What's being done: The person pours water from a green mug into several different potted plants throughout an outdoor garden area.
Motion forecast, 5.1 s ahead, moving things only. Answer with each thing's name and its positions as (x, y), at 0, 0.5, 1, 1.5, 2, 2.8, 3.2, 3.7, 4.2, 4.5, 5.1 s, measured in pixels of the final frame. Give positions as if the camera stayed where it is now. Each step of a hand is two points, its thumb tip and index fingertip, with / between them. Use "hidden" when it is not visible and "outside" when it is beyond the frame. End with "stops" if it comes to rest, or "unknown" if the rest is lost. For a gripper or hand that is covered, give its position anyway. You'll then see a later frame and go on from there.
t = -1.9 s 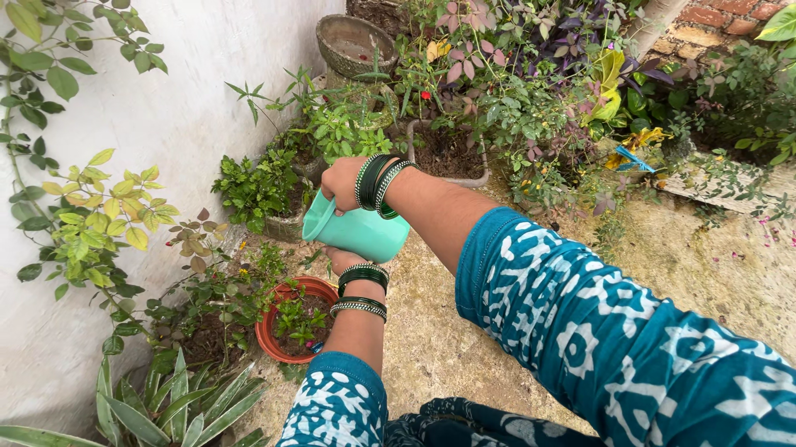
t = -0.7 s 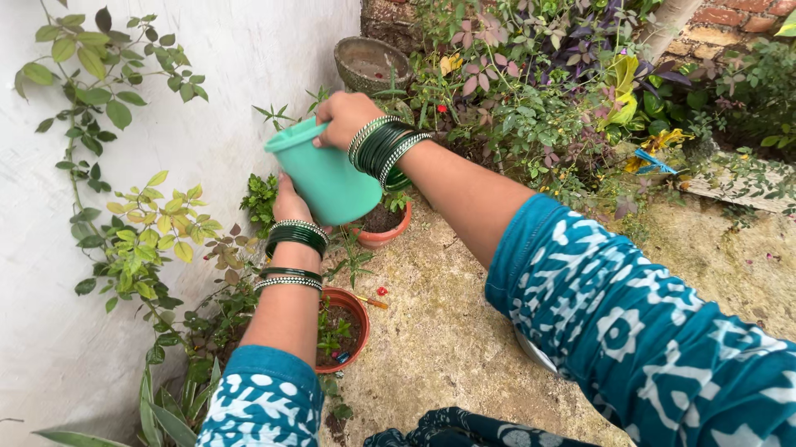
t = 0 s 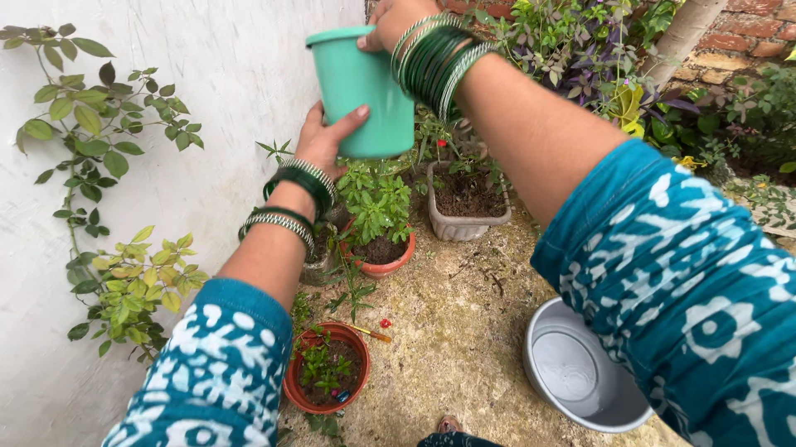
green plastic mug: (364, 93) (367, 22) (347, 31) (345, 27) (331, 9) (350, 15) (348, 28) (343, 40) (342, 40) (328, 46) (274, 66)
left hand: (367, 107)/(328, 98) (375, 38)/(328, 27) (373, 49)/(305, 25) (371, 37)/(311, 31) (363, 21)/(292, 19) (382, 15)/(327, 28) (380, 28)/(323, 47) (367, 37)/(315, 67) (362, 39)/(316, 77) (347, 45)/(303, 81) (293, 65)/(252, 107)
right hand: (363, 46)/(377, 35) outside outside outside (334, 4)/outside (352, 12)/outside (351, 26)/outside (345, 41)/(350, 1) (343, 47)/(345, 14) (329, 53)/(330, 18) (275, 74)/(273, 38)

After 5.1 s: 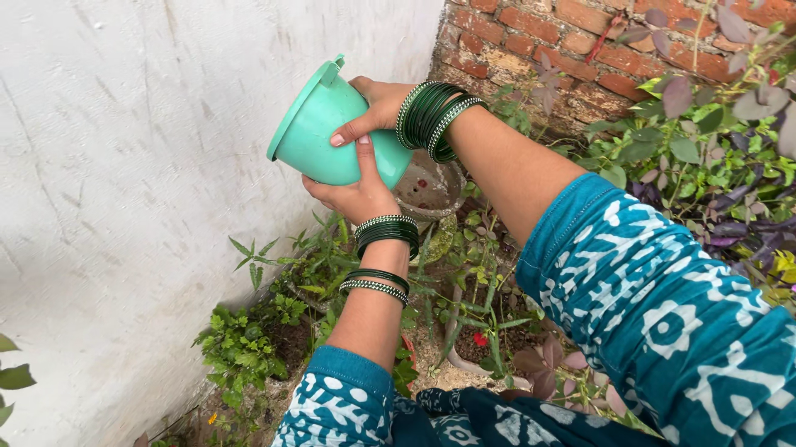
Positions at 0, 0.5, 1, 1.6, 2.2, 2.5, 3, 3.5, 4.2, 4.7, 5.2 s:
green plastic mug: (340, 130) (329, 127) (341, 118) (340, 121) (276, 147) (242, 168) (191, 187) (276, 164) (425, 112) (519, 74) (569, 87)
left hand: (362, 138)/(303, 169) (350, 133)/(291, 166) (361, 126)/(302, 154) (358, 127)/(309, 148) (292, 152)/(240, 187) (257, 171)/(211, 207) (209, 187)/(158, 239) (294, 162)/(237, 200) (445, 120)/(385, 128) (541, 89)/(473, 74) (591, 109)/(512, 78)
right hand: (337, 145)/(349, 92) (325, 140)/(342, 87) (337, 131)/(359, 83) (332, 131)/(365, 91) (267, 160)/(295, 109) (237, 181)/(263, 128) (183, 203)/(204, 142) (272, 175)/(290, 124) (426, 110)/(452, 81) (529, 74)/(555, 45) (575, 92)/(630, 22)

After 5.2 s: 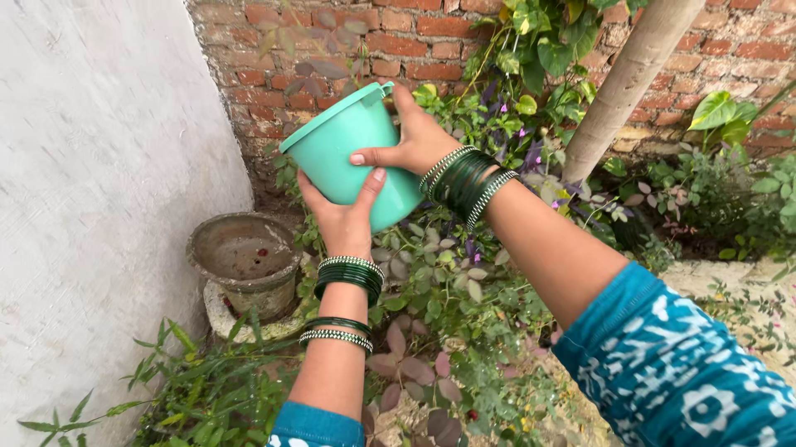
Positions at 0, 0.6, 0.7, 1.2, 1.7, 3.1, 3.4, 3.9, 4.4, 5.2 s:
green plastic mug: (354, 158) (358, 146) (359, 134) (354, 77) (333, 98) (399, 95) (386, 70) (349, 63) (318, 66) (342, 142)
left hand: (380, 173)/(303, 164) (384, 170)/(298, 121) (366, 162)/(302, 103) (311, 103)/(305, 79) (293, 108)/(286, 102) (393, 80)/(376, 84) (382, 66)/(358, 61) (346, 64)/(320, 47) (332, 74)/(269, 52) (363, 156)/(283, 111)
right hand: (358, 165)/(381, 84) (373, 104)/(392, 78) (375, 82)/(385, 62) (332, 6)/outside (311, 47)/(311, 15) (401, 51)/(445, 41) (399, 31)/(441, 11) (358, 25)/outside (331, 27)/outside (359, 110)/(363, 85)

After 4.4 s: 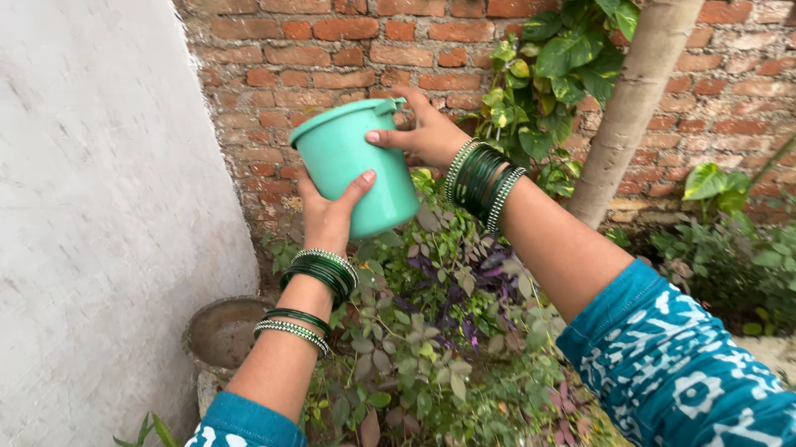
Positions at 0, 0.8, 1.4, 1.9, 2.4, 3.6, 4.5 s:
green plastic mug: (357, 168) (379, 237) (428, 286) (468, 298) (479, 302) (448, 313) (473, 306)
left hand: (370, 176)/(314, 155) (399, 250)/(325, 207) (452, 293)/(373, 274) (491, 306)/(417, 293) (495, 303)/(435, 295) (456, 311)/(410, 312) (472, 302)/(450, 295)
right hand: (371, 138)/(388, 89) (397, 211)/(400, 187) (421, 248)/(420, 224) (456, 271)/(468, 238) (458, 272)/(472, 241) (419, 283)/(437, 252) (445, 263)/(483, 247)

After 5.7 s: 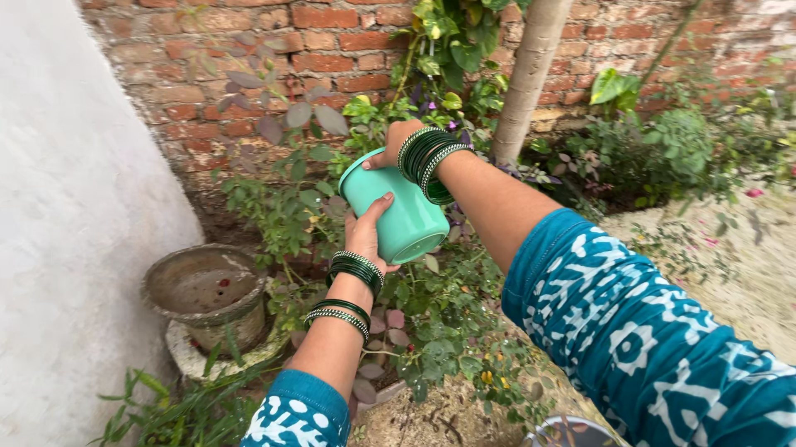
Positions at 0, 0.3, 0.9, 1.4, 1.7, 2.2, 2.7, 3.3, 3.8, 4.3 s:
green plastic mug: (393, 207) (425, 212) (346, 228) (363, 202) (399, 197) (417, 177) (465, 158) (528, 173) (524, 161) (561, 190)
left hand: (388, 194)/(371, 198) (416, 196)/(410, 207) (334, 214)/(326, 217) (353, 184)/(344, 201) (394, 185)/(368, 197) (441, 188)/(365, 159) (489, 165)/(417, 136) (552, 179)/(479, 148) (545, 169)/(475, 151) (590, 201)/(513, 175)
right hand: (365, 170)/(401, 153) (392, 175)/(429, 152) (308, 194)/(342, 158) (331, 165)/(369, 145) (373, 158)/(411, 141) (415, 151)/(445, 117) (498, 141)/(509, 102) (552, 169)/(583, 100) (554, 180)/(561, 127) (581, 244)/(609, 160)

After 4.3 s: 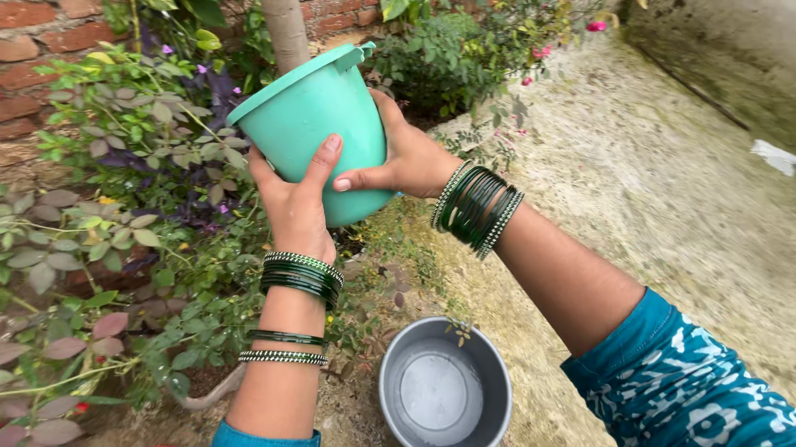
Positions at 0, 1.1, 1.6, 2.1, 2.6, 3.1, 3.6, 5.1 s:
green plastic mug: (315, 134) (403, 138) (481, 115) (493, 75) (487, 61) (464, 32) (438, 36) (334, 40)
left hand: (333, 143)/(265, 125) (429, 159)/(337, 132) (510, 128)/(428, 111) (516, 89)/(443, 77) (503, 73)/(443, 63) (494, 68)/(433, 37) (468, 63)/(411, 47) (359, 42)/(323, 46)
right hand: (345, 190)/(366, 89) (453, 190)/(458, 96) (526, 164)/(527, 86) (536, 104)/(529, 41) (517, 76)/(506, 32) (478, 53)/(474, 10) (454, 54)/(448, 15) (354, 39)/(325, 20)

